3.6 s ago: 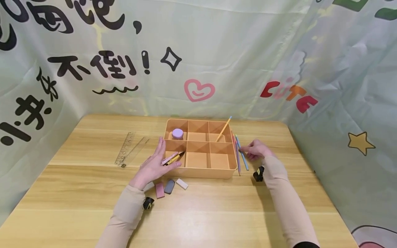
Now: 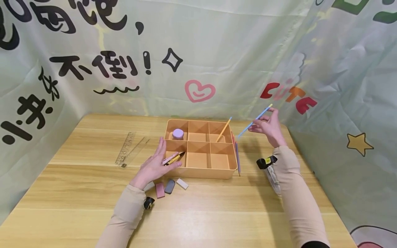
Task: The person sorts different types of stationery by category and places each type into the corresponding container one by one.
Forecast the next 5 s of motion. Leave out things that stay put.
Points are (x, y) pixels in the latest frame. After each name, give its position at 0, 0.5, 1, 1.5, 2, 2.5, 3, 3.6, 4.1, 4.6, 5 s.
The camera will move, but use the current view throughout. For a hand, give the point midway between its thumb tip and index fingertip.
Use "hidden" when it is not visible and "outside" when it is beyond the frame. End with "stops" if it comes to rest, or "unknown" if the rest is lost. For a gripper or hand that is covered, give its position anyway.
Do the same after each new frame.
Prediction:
blue pencil: (254, 121) (242, 116) (232, 119) (225, 124) (223, 127) stops
right hand: (264, 114) (252, 108) (242, 111) (233, 117) (232, 117) (242, 126) (243, 142) (242, 150) stops

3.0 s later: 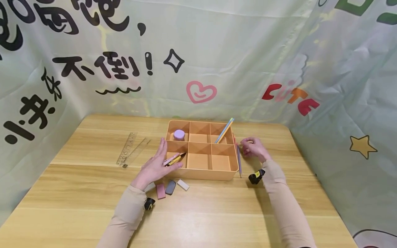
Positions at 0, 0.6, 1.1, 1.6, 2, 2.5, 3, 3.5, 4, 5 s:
purple pencil: (239, 161) (239, 161) (239, 161) (239, 161) (239, 160) (239, 160) (240, 159) (242, 156) (244, 150) (250, 130)
right hand: (244, 143) (243, 151) (242, 153) (242, 153) (242, 153) (241, 153) (242, 153) (244, 147) (247, 142) (257, 123)

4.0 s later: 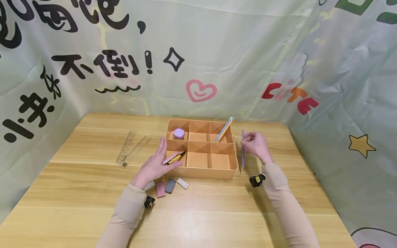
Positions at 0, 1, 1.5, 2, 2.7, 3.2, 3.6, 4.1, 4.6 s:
purple pencil: (243, 149) (250, 129) (247, 121) (242, 119) (235, 124) (233, 127) (233, 128) (229, 130) (225, 130)
right hand: (247, 141) (257, 122) (255, 115) (249, 115) (242, 119) (240, 121) (240, 123) (239, 123) (247, 132)

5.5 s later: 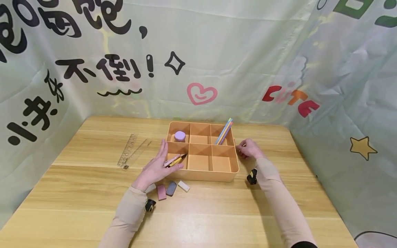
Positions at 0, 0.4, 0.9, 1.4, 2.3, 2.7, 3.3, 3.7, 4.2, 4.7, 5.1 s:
red pencil: hidden hidden hidden (238, 157) (239, 158) (240, 156) (243, 149) (245, 141) (249, 133) (255, 122) (251, 120)
right hand: (241, 150) (241, 150) (241, 150) (242, 151) (241, 151) (243, 149) (247, 141) (250, 134) (255, 126) (263, 117) (259, 116)

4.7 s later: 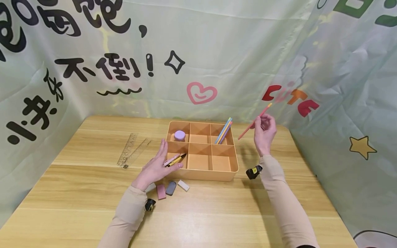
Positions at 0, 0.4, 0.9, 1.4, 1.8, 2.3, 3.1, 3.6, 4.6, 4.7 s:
red pencil: (255, 122) (251, 119) (241, 124) (236, 128) (234, 129) (228, 130) stops
right hand: (263, 116) (259, 115) (248, 120) (242, 126) (240, 128) (241, 129) (240, 143) stops

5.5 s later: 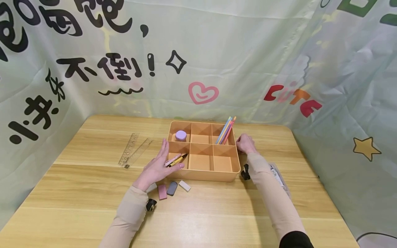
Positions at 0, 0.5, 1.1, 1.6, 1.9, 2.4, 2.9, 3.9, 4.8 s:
red pencil: hidden (238, 149) (241, 140) (246, 128) (248, 123) (245, 119) (239, 122) (236, 128) (231, 130)
right hand: (241, 144) (242, 145) (244, 136) (251, 124) (253, 119) (250, 115) (245, 120) (240, 127) (239, 139)

